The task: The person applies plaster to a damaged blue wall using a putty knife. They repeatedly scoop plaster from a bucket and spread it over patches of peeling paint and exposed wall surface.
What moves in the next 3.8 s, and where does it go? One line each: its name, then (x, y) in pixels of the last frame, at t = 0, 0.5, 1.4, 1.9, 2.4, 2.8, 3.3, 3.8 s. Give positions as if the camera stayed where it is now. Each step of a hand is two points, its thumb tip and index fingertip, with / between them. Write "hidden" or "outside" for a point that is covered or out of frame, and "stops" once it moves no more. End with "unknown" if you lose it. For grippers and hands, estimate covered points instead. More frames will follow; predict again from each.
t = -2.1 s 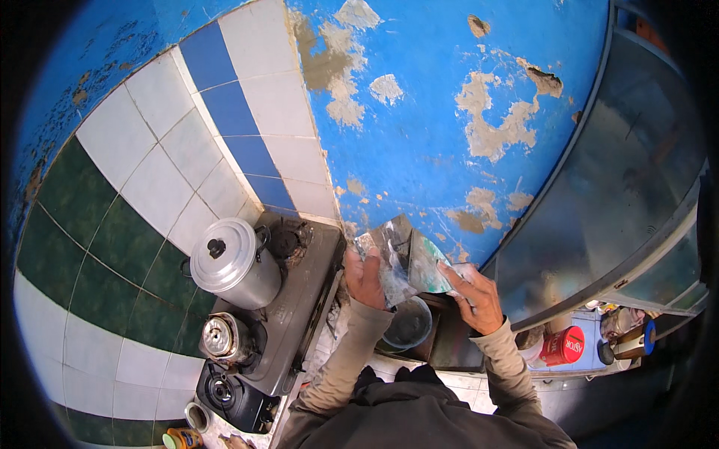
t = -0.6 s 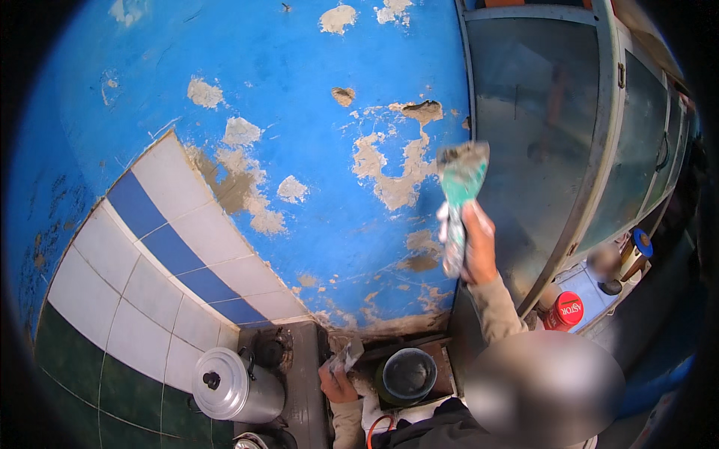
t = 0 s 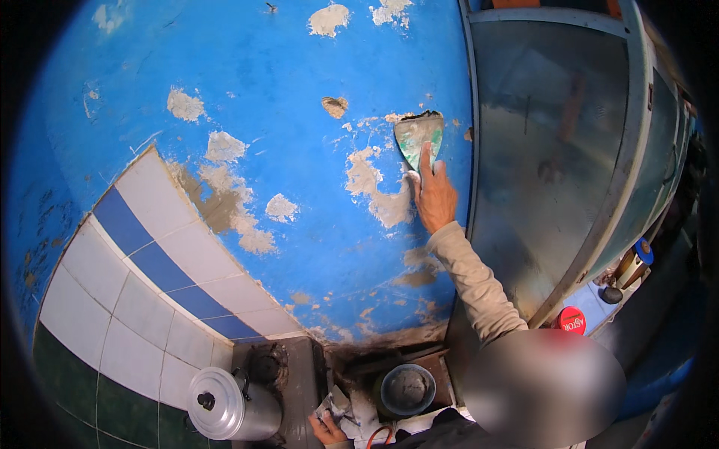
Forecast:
green putty knife: (421, 157) (424, 187) (444, 178) (445, 161) (437, 161) (444, 172) (423, 163) (433, 176)
wide plaster-covered metal scraper: (333, 405) (337, 400) (331, 410) (328, 412) (325, 416) (327, 414) (323, 417) (326, 411)
right hand: (416, 178)/(427, 144) (421, 203)/(431, 171) (436, 196)/(443, 166) (436, 183)/(438, 150) (433, 183)/(433, 152) (435, 191)/(439, 160) (414, 184)/(421, 153) (424, 194)/(430, 164)

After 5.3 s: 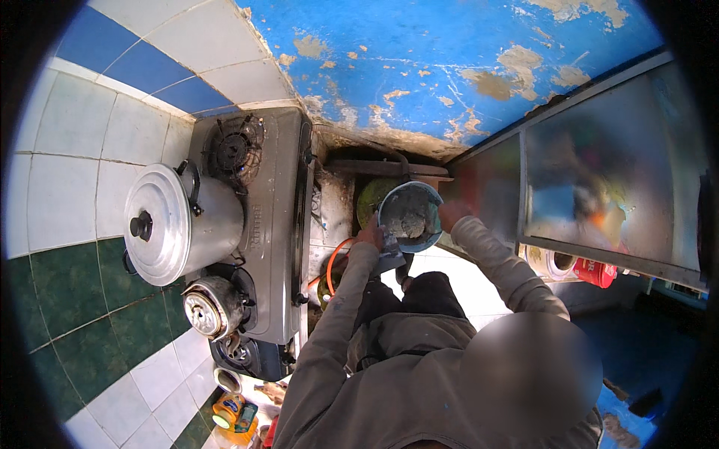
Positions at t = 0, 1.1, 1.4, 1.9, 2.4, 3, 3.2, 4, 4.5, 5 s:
green putty knife: (434, 218) (415, 225) (435, 224) (464, 224) (482, 226) (514, 194) (507, 206) (524, 223) (566, 152) hidden
wide plaster-covered metal scraper: (388, 251) (390, 253) (378, 254) (407, 220) (412, 218) (416, 208) (427, 211) (415, 205) (373, 208) (345, 222)
left hand: (383, 232)/(375, 214) (382, 233)/(378, 212) (371, 237)/(364, 234) (388, 208)/(389, 206) (392, 214)/(389, 203) (383, 201)/(382, 193) (394, 200)/(392, 192) (391, 181)/(390, 175) (338, 193)/(339, 182) (319, 218)/(322, 212)
right hand: (446, 217)/(447, 217) (420, 231)/(420, 234) (442, 231)/(440, 235) (489, 242)/(484, 227) (515, 238)/(505, 222) (519, 227)/(515, 199) (506, 237)/(505, 211) (560, 244)/(533, 216) (580, 195)/(578, 155) unknown

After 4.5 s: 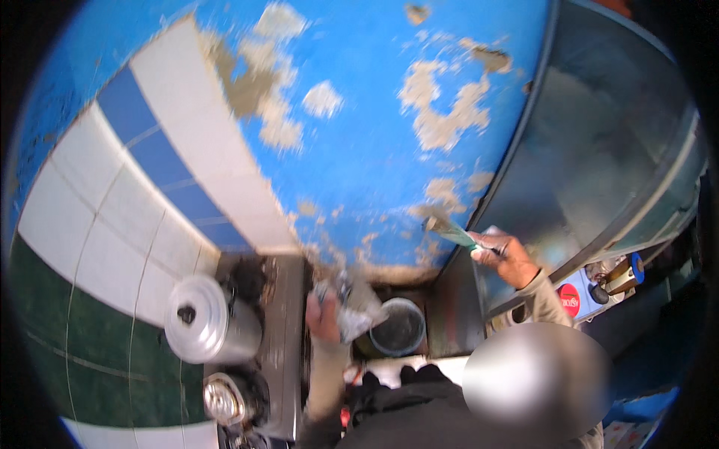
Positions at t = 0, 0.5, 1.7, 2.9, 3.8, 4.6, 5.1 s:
green putty knife: (458, 236) (511, 115) (493, 122) (504, 108) (487, 101) (465, 87) (464, 96)
wide plaster-covered metal scraper: (353, 305) (339, 323) (324, 332) (320, 337) (313, 338) (300, 343) (311, 334)
left hand: (330, 296)/(331, 291) (320, 320)/(322, 317) (306, 329)/(309, 322) (304, 336)/(306, 326) (300, 338)/(299, 327) (283, 340)/(286, 335) (297, 332)/(300, 325)
right hand: (478, 257)/(468, 234) (502, 135)/(521, 110) (482, 140)/(497, 113) (487, 123)/(511, 100) (468, 106)/(496, 93) (440, 90)/(473, 77) (441, 111)/(469, 85)

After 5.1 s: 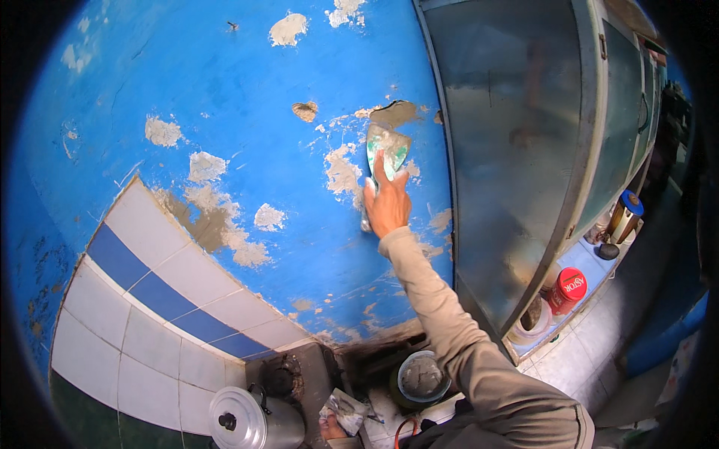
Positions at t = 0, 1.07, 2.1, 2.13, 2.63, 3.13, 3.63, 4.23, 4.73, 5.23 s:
green putty knife: (383, 162) (433, 142) (392, 82) (392, 82) (399, 83) (399, 72) (401, 73) (403, 64) (391, 65) (385, 84)
wide plaster-covered metal scraper: (345, 411) (378, 396) (381, 404) (381, 404) (384, 403) stops
left hand: (331, 413)/(333, 406) (364, 397)/(361, 396) (366, 406)/(366, 404) (367, 406)/(366, 404) (368, 406)/(368, 400) stops
right hand: (370, 186)/(382, 149) (460, 153)/(431, 118) (399, 67)/(388, 65) (400, 66)/(388, 64) (410, 67)/(399, 62) (412, 59)/(408, 57) (416, 57)/(413, 55) (420, 50)/(413, 48) (409, 51)/(409, 49) (391, 66)/(385, 65)

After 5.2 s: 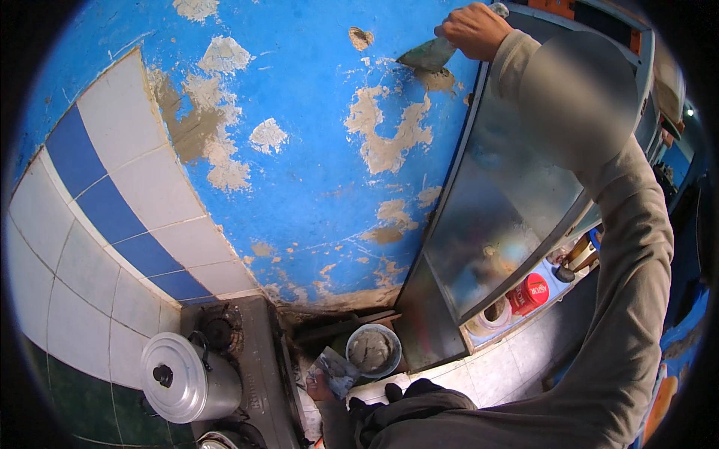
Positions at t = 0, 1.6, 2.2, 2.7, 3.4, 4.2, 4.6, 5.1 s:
green putty knife: (440, 49) (433, 176) (398, 314) (416, 329) (386, 324) (382, 324) (423, 266) (445, 109)
wide plaster-covered metal scraper: (335, 372) (337, 352) (346, 347) (338, 339) (341, 345) (333, 337) (307, 346) (300, 373)
left hand: (318, 371)/(319, 365) (320, 350)/(319, 346) (323, 339)/(321, 333) (315, 340)/(316, 342) (321, 341)/(319, 339) (316, 333)/(311, 330) (289, 350)/(281, 337) (283, 375)/(280, 365)
right hand: (453, 37)/(448, 34) (457, 179)/(450, 160) (408, 311)/(407, 310) (435, 346)/(420, 325) (417, 321)/(391, 320) (414, 327)/(389, 318) (436, 277)/(419, 265) (441, 137)/(456, 107)

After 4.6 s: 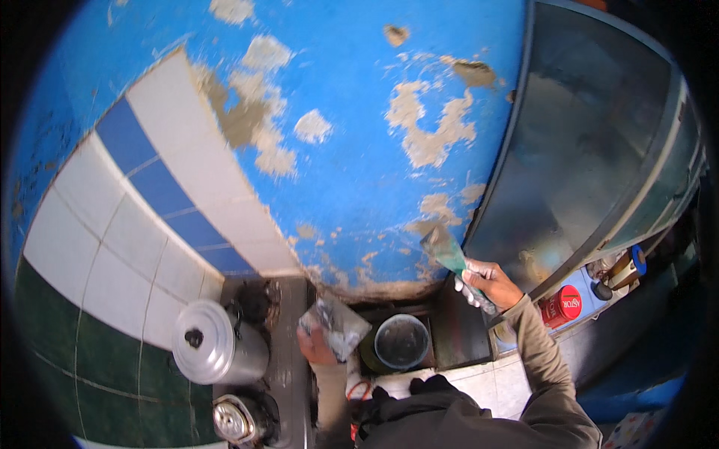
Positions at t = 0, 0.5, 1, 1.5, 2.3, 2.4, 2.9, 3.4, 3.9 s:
green putty knife: (456, 263) (488, 105) (476, 99) (469, 141) (467, 101) (459, 100) (469, 105) (474, 112) (488, 111)
wide plaster-covered metal scraper: (335, 326) (325, 351) (318, 351) (325, 343) (316, 352) (317, 351) (314, 355) (322, 349) (323, 351)
left hand: (318, 327)/(313, 314) (308, 349)/(308, 340) (303, 350)/(303, 341) (310, 343)/(310, 333) (301, 351)/(302, 343) (301, 351)/(303, 343) (298, 356)/(299, 348) (306, 349)/(311, 338) (309, 351)/(309, 342)
right hand: (467, 275)/(453, 261) (484, 134)/(500, 105) (466, 123)/(482, 95) (457, 155)/(477, 128) (452, 103)/(475, 92) (441, 105)/(466, 94) (456, 129)/(473, 99) (466, 136)/(477, 107) (483, 114)/(500, 102)

